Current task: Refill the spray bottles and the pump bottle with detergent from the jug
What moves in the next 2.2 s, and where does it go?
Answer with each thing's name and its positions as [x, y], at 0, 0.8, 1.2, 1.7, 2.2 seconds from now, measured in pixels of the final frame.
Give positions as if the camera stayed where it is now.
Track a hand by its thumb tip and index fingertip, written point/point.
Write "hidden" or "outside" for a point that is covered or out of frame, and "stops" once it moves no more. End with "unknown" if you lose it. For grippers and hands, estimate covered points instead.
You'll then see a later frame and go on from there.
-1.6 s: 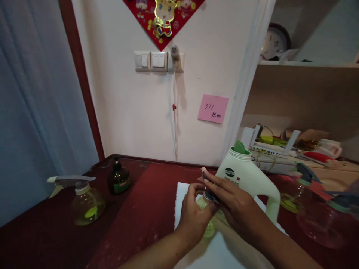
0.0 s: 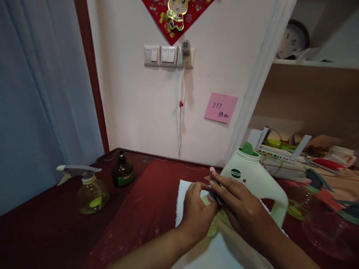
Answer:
yellow spray bottle body: [213, 218] [213, 218] [213, 219] [215, 219] [205, 215]
left hand: [217, 200]/[212, 192] [217, 200]/[214, 193] [219, 200]/[216, 190] [216, 200]/[214, 195] [193, 178]/[201, 179]
right hand: [222, 194]/[209, 183] [223, 195]/[210, 183] [223, 194]/[210, 182] [223, 194]/[209, 182] [215, 220]/[219, 193]

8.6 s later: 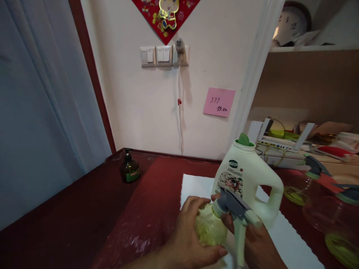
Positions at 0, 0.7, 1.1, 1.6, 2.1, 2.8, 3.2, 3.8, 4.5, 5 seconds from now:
yellow spray bottle body: [210, 226] [213, 230] [212, 228] [212, 224] [211, 222] [220, 222] stops
grey spray head with green nozzle: [236, 208] [242, 207] [246, 204] [249, 188] [266, 180] [300, 184] [235, 209] [158, 230] [145, 218] [144, 227]
left hand: [226, 255]/[212, 203] [228, 263]/[212, 205] [228, 258]/[210, 203] [223, 250]/[206, 202] [219, 246]/[203, 200] [206, 210]/[197, 183] [186, 192]/[190, 175] [150, 209]/[157, 203] [139, 209]/[143, 205] unknown
right hand: [220, 213]/[215, 199] [226, 218]/[218, 203] [230, 217]/[228, 202] [230, 200]/[230, 192] [242, 189]/[239, 180] [257, 186]/[257, 171] [210, 204]/[206, 184] [167, 215]/[153, 187] [293, 184]/[296, 173] [260, 183]/[260, 179]

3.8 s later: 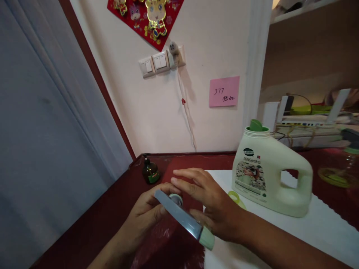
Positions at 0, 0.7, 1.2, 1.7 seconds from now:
grey spray head with green nozzle: [182, 217] [171, 211] [171, 218] [171, 227]
white detergent jug with green spout: [268, 172] [268, 172] [269, 166] [280, 169]
left hand: [173, 200]/[178, 196] [165, 204]/[168, 200] unknown
right hand: [189, 205]/[172, 181] [320, 163]/[324, 150] [282, 167]/[283, 163] [303, 167]/[300, 162]

